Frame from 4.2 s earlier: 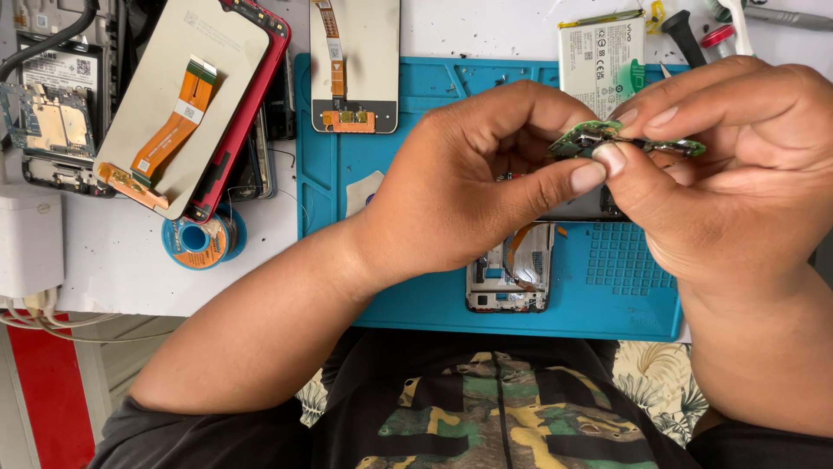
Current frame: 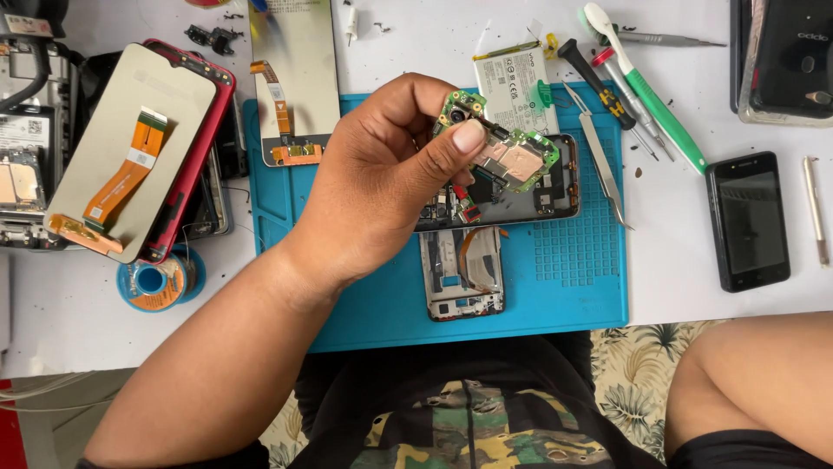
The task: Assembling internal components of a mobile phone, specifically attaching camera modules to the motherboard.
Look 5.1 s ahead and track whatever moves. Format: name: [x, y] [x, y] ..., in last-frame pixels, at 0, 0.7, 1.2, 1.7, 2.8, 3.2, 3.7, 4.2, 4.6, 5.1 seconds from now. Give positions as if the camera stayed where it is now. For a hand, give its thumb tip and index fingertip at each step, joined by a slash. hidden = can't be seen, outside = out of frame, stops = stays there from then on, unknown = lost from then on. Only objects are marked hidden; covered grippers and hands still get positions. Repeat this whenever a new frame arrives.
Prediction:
green phone motherboard: [500, 141] [505, 144] [527, 151] [542, 152] [517, 140] [539, 138] [541, 140] [542, 140] stops
left hand: [475, 136]/[467, 138] [477, 140]/[471, 139] [494, 170]/[492, 157] [503, 181]/[499, 167] [489, 159]/[506, 152] [488, 161]/[493, 138] [485, 160]/[493, 135] [491, 165]/[498, 131] [485, 163]/[493, 133] [487, 167]/[495, 139]

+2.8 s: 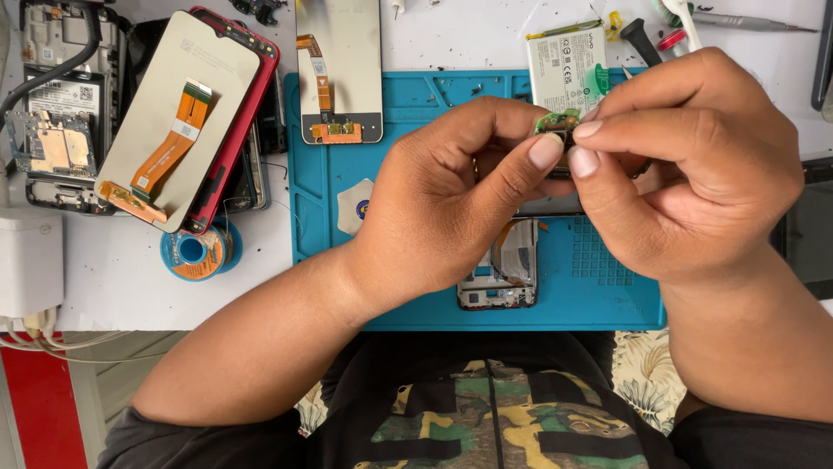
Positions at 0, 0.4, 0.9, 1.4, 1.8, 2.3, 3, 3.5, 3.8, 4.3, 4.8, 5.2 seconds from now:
green phone motherboard: [579, 134] [603, 133] [604, 135] [605, 135] [608, 134] [612, 135] [617, 139] [626, 144] [625, 148] [621, 146] [616, 131] [614, 129]
left hand: [550, 155]/[566, 147] [546, 156]/[553, 131] [543, 155]/[554, 128] [548, 160]/[560, 124] [543, 158]/[554, 126] [544, 163]/[555, 132] [553, 167]/[571, 129] [554, 177]/[570, 137] [551, 168]/[568, 134] [553, 169]/[570, 128] [549, 158]/[557, 87] [550, 154]/[567, 121]
right hand: [576, 135]/[588, 130] [581, 140]/[616, 99] [578, 136]/[620, 105] [579, 135]/[626, 112] [573, 141]/[618, 114] [576, 139]/[627, 114] [578, 147]/[638, 111] [580, 158]/[649, 124] [578, 165]/[614, 128] [587, 146]/[608, 129] [596, 132]/[610, 123] [587, 141]/[605, 120]

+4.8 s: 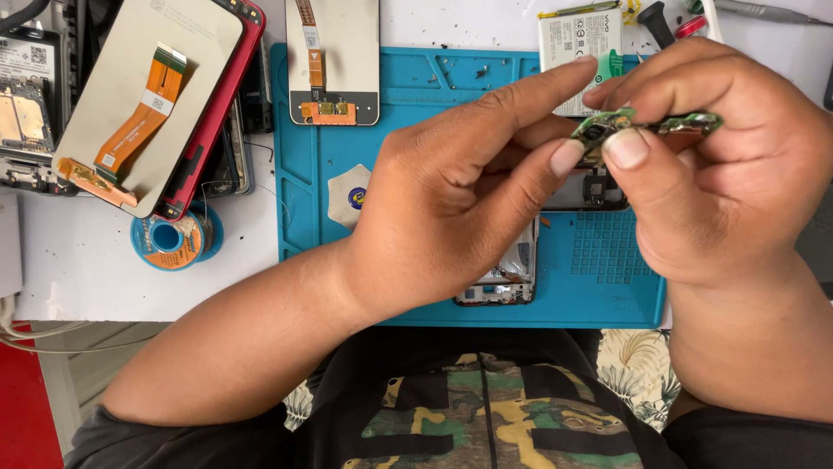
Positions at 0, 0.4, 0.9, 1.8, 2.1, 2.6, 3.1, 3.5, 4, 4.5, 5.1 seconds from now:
green phone motherboard: [644, 128] [641, 126] [641, 128] [596, 106] [583, 106] [480, 82] [471, 91] [466, 64] [512, 62] [500, 59] [514, 64]
small black camera module: hidden hidden hidden hidden hidden [462, 187] [458, 191] [528, 126] [590, 104] [570, 114] [571, 106]
left hand: [571, 155]/[585, 75] [574, 152]/[595, 115] [575, 157]/[602, 126] [528, 95]/[555, 106] [555, 119]/[561, 73] [464, 64]/[472, 35] [457, 72]/[426, 81] [462, 67]/[430, 72] [493, 70]/[492, 57] [498, 78]/[487, 58] [505, 87]/[501, 57]
right hand: [620, 128]/[633, 118] [606, 137]/[627, 113] [603, 139]/[621, 122] [596, 118]/[630, 51] [580, 120]/[621, 51] [507, 157]/[513, 137] [463, 192]/[454, 181] [543, 115]/[543, 115] [582, 106]/[615, 99] [568, 116]/[587, 102] [573, 105]/[593, 94]

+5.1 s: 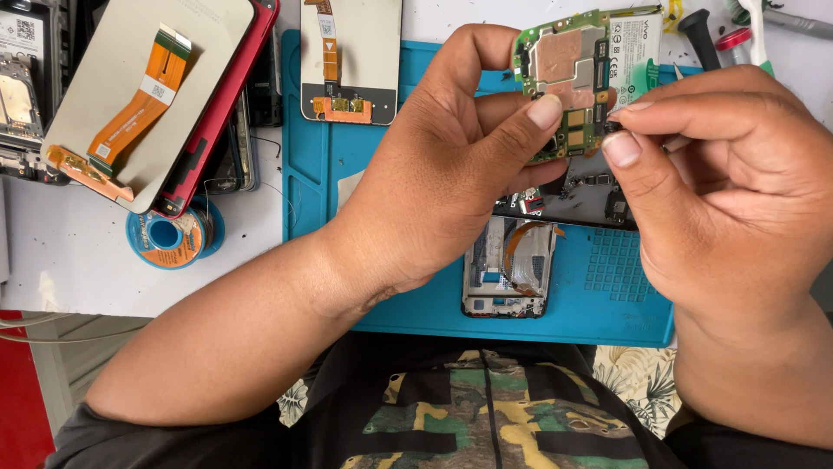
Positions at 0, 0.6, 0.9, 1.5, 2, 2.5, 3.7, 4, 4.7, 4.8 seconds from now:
green phone motherboard: [565, 85] [570, 87] [575, 88] [575, 89] [570, 88] [581, 98] [584, 120] stops
small black camera module: [613, 126] [615, 123] [624, 115] [630, 120] [634, 125] [582, 144] [594, 155] [594, 157] [585, 159] [585, 159]
left hand: [555, 111]/[549, 73] [549, 105]/[565, 98] [555, 114]/[577, 84] [556, 114]/[572, 103] [552, 111]/[566, 98] [563, 126]/[586, 99] [570, 164]/[576, 150] [565, 164]/[570, 154] [564, 161]/[596, 136] [556, 163]/[588, 146]
right hand: [615, 125]/[639, 117] [619, 113]/[640, 115] [622, 110]/[644, 108] [636, 124]/[672, 103] [642, 121]/[657, 104] [584, 131]/[603, 124] [597, 151]/[633, 136] [600, 149]/[630, 141] [589, 140]/[602, 150] [586, 140]/[603, 150]

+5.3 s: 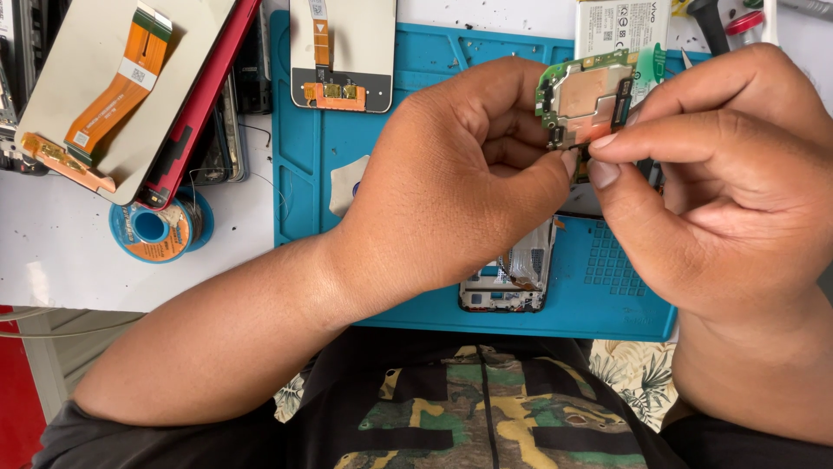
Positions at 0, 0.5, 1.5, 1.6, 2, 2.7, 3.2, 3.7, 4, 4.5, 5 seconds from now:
green phone motherboard: [586, 108] [585, 110] [591, 107] [591, 107] [588, 113] [584, 111] [583, 114] [585, 115] [567, 126] [610, 124] [635, 130]
small black camera module: [586, 152] [589, 151] [589, 150] [589, 150] [585, 154] [589, 149] [583, 154] [600, 152] [598, 144] [637, 120] [630, 128]
left hand: [566, 157]/[590, 134] [565, 159]/[588, 136] [570, 159]/[601, 122] [571, 160]/[602, 123] [570, 159]/[599, 136] [560, 155]/[602, 129] [569, 160]/[598, 129] [580, 150]/[581, 80] [576, 128]/[544, 125] [593, 147]/[556, 136] [617, 185]/[597, 165]
right hand: [587, 130]/[605, 140] [596, 149]/[622, 137] [588, 137]/[613, 137] [587, 133]/[613, 137] [584, 139]/[610, 142] [584, 137]/[606, 136] [581, 145]/[607, 145] [616, 148]/[626, 133] [653, 157]/[683, 65] [618, 160]/[644, 100] [658, 156]/[680, 105]

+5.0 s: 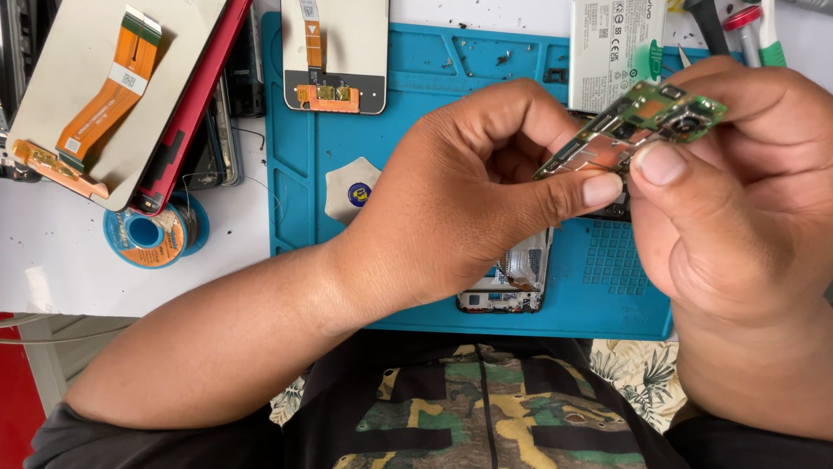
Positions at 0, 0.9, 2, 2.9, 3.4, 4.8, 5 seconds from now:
green phone motherboard: [630, 132] [651, 182] [477, 70] [515, 77] [518, 63] [569, 137] [563, 142]
small black camera module: [625, 130] hidden hidden [518, 39] [517, 42] hidden hidden
tiny black camera module: hidden hidden hidden [514, 172] [510, 171] [632, 117] [618, 119]
left hand: [611, 189]/[591, 168] [624, 190]/[638, 167] [454, 19]/[462, 36] [489, 42]/[486, 51] [461, 22]/[505, 16] [570, 159]/[596, 75] [577, 159]/[602, 86]
right hand: [654, 158]/[675, 106] [656, 179]/[665, 154] [664, 83]/[681, 48] [519, 177]/[511, 150] [522, 183]/[508, 159] [640, 105]/[658, 100] [619, 118]/[635, 99]

